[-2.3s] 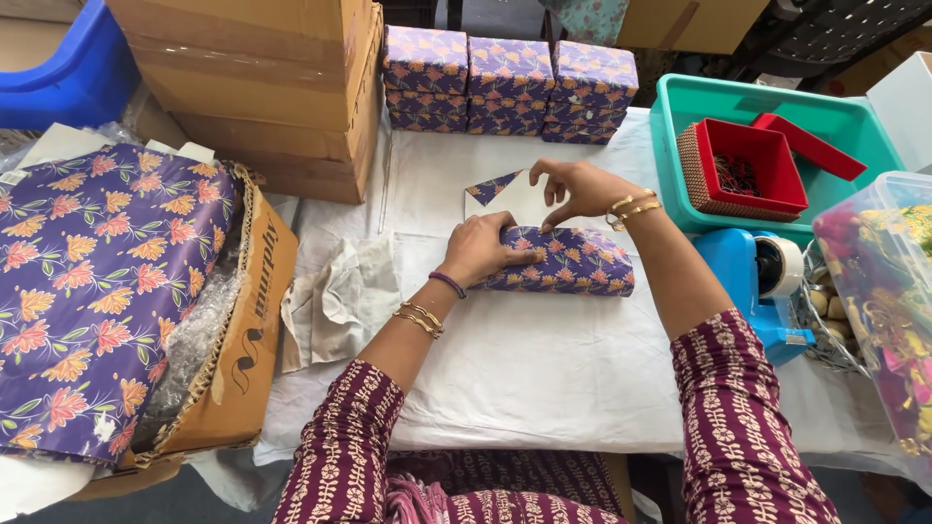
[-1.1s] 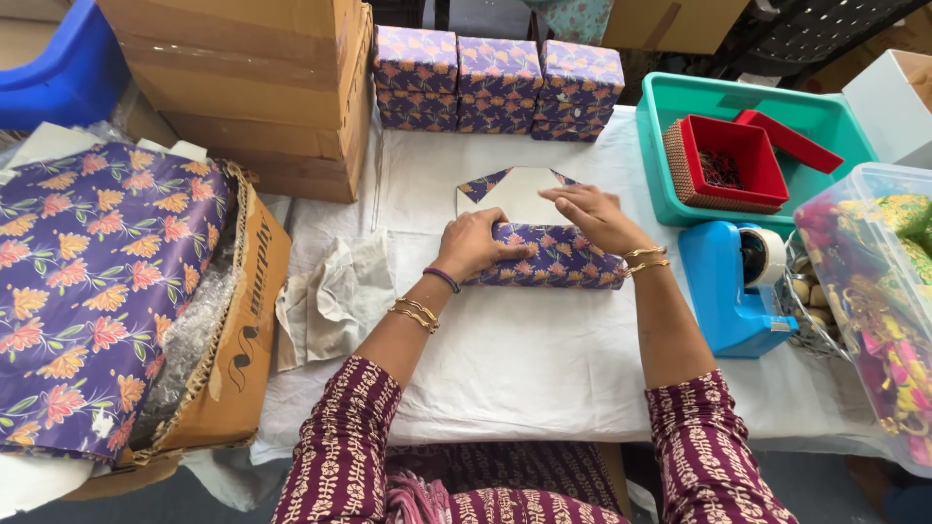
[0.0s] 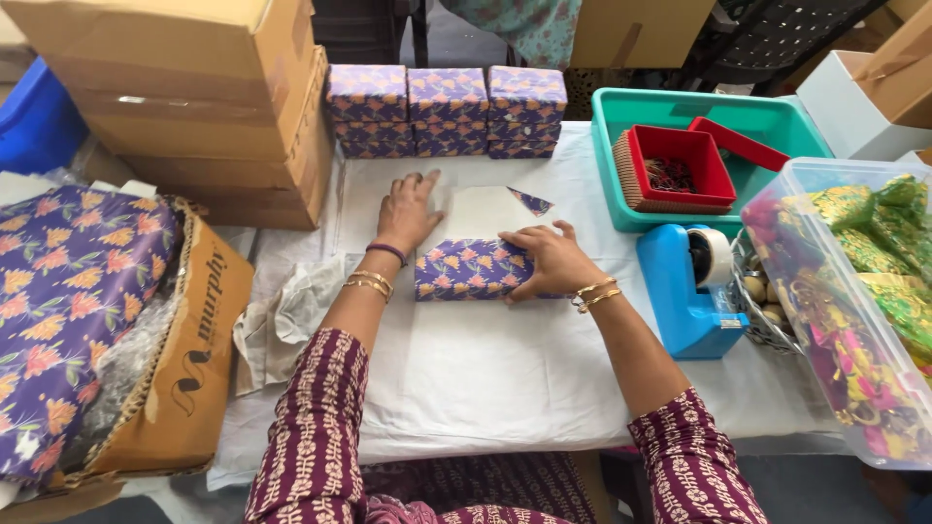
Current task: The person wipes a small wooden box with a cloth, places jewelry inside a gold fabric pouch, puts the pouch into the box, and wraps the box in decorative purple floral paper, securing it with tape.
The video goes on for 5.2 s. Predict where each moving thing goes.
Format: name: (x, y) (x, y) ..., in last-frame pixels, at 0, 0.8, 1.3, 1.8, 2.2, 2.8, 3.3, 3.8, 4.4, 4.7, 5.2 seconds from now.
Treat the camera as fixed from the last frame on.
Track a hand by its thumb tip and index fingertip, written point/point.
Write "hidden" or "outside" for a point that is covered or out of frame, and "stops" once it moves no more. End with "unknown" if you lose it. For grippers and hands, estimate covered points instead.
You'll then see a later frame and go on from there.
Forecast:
box in purple floral wrapping paper: (491, 266) (497, 269) (495, 269) (500, 268) (500, 267) (502, 270) (489, 270) (484, 253) (483, 242) stops
left hand: (442, 215)/(436, 176) (464, 266)/(462, 262) (465, 269)/(465, 262) (466, 270)/(465, 264) (465, 269)/(465, 264) (456, 273)/(454, 272) (453, 278)/(451, 275) (461, 278)/(472, 248) (476, 266)/(485, 247) (475, 269)/(475, 245) (449, 262)/(451, 262)
right hand: (509, 309)/(501, 236) (525, 267)/(529, 233) (536, 229)/(539, 223) (560, 222)/(557, 223) (554, 226)/(548, 218) (584, 270)/(583, 251) (509, 306)/(501, 234) (500, 290)/(498, 235) (502, 273)/(498, 238) (503, 265)/(499, 237) (501, 265)/(501, 236)

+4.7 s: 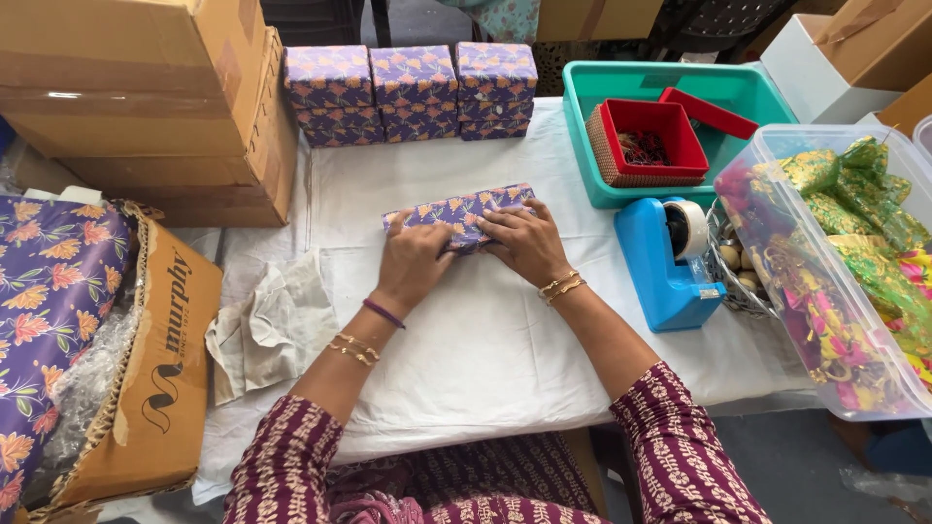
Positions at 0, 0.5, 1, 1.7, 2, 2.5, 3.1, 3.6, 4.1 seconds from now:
piece of clear tape: hidden hidden hidden hidden hidden (711, 277) (712, 305) (712, 310) (631, 313)
left hand: (454, 255)/(453, 230) (427, 249)/(430, 249) (452, 239)/(458, 237) stops
right hand: (483, 250)/(478, 221) (481, 249)/(479, 220) (497, 236)/(493, 227) (712, 275)/(718, 273) (712, 273)/(718, 275) (725, 281)/(749, 259) (708, 310)/(743, 311) (710, 311)/(735, 312) (620, 316)/(646, 313)

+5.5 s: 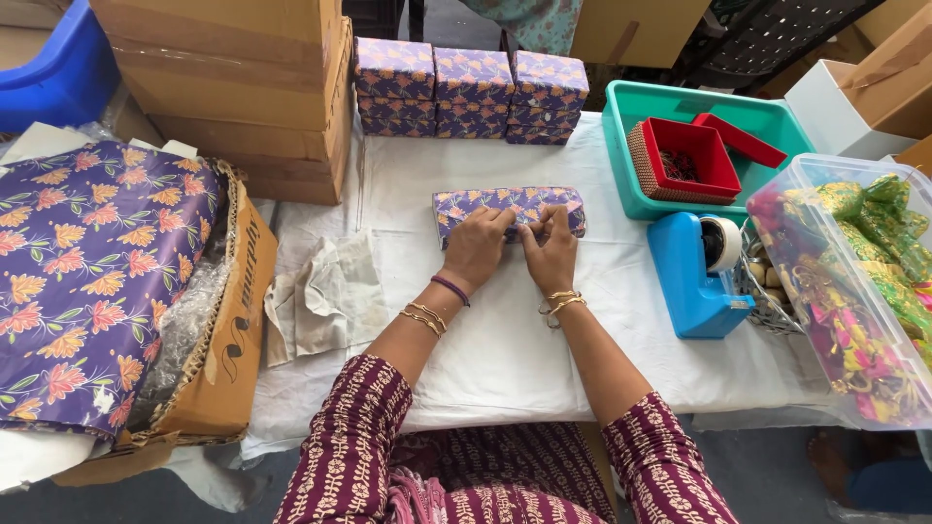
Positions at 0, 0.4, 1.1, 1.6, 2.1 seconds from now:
left hand: (504, 229)/(510, 219) (505, 231)/(509, 230) (500, 228)/(513, 216) (500, 233)/(512, 208) (504, 256)/(493, 181)
right hand: (520, 225)/(541, 219) (521, 226)/(545, 221) (523, 241)/(540, 234) (536, 246)/(527, 214) (560, 230)/(574, 234)

